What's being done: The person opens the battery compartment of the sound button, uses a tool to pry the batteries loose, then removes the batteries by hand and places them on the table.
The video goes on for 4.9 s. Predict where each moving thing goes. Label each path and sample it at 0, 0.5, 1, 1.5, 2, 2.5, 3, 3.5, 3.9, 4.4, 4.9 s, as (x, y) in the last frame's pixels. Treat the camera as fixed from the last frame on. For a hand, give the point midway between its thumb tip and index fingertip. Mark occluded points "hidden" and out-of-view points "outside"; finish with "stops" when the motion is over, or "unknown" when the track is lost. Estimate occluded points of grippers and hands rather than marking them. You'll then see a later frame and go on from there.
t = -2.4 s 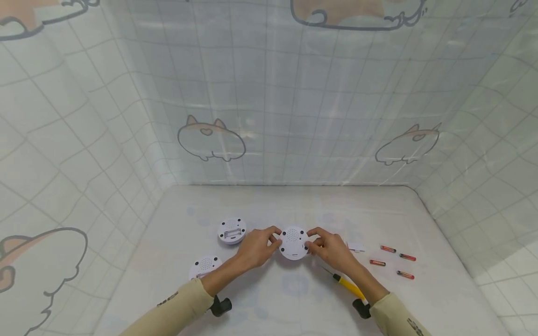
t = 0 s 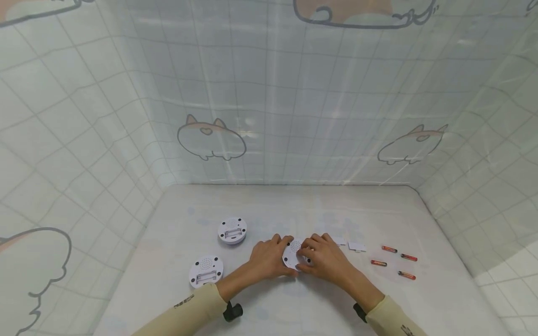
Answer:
white battery cover: hidden hidden hidden hidden (296, 261) (296, 260) (297, 261) (317, 253) (339, 254) (345, 261) (345, 261)
right hand: (291, 265) (291, 265) (291, 264) (292, 264) (292, 265) (291, 266) (291, 267) (312, 258) (334, 260) (341, 266) (341, 267)

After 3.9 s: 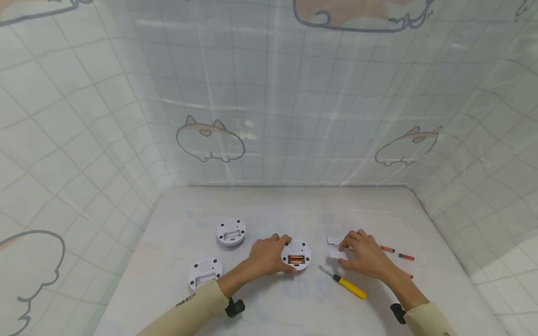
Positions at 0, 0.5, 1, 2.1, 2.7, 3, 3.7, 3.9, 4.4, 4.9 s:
yellow-handled screwdriver: (344, 283) (344, 283) (344, 283) (344, 282) (343, 281) (343, 277) (334, 262) (332, 262) (328, 260) (324, 257)
right hand: (334, 261) (341, 267) (340, 268) (340, 289) (339, 289) (338, 284) (326, 269) (323, 268) (317, 267) (314, 262)

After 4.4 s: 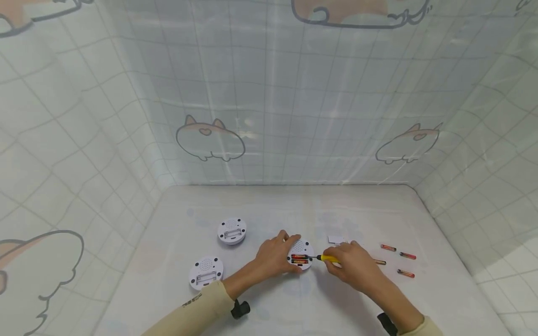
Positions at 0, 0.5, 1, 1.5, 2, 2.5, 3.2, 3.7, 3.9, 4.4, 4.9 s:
right hand: (318, 265) (314, 261) (321, 256) (324, 254) (321, 259) (319, 259) (315, 260) (320, 257) stops

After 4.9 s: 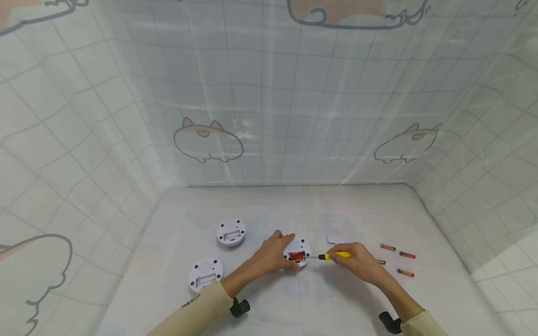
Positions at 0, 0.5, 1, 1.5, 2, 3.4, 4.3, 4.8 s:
yellow-handled screwdriver: (332, 256) (337, 268) (338, 275) (336, 281) stops
red and black battery: (296, 254) (296, 254) (296, 254) (296, 254) (296, 254) (296, 255) (318, 250) (349, 264)
right hand: (322, 258) (332, 271) (338, 283) (336, 291) (335, 290) (296, 257) (316, 254) (349, 268)

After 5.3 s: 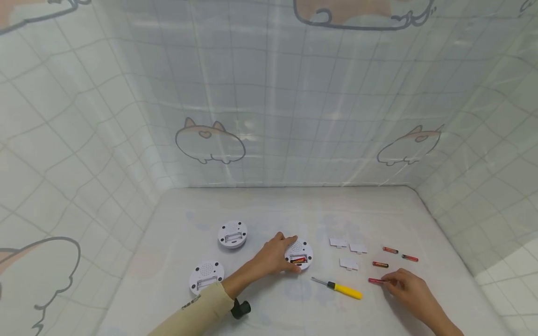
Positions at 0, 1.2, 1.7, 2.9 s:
red and black battery: (298, 261) (298, 261) (298, 261) (380, 283)
right hand: (379, 288) (332, 268) (291, 267) (380, 284)

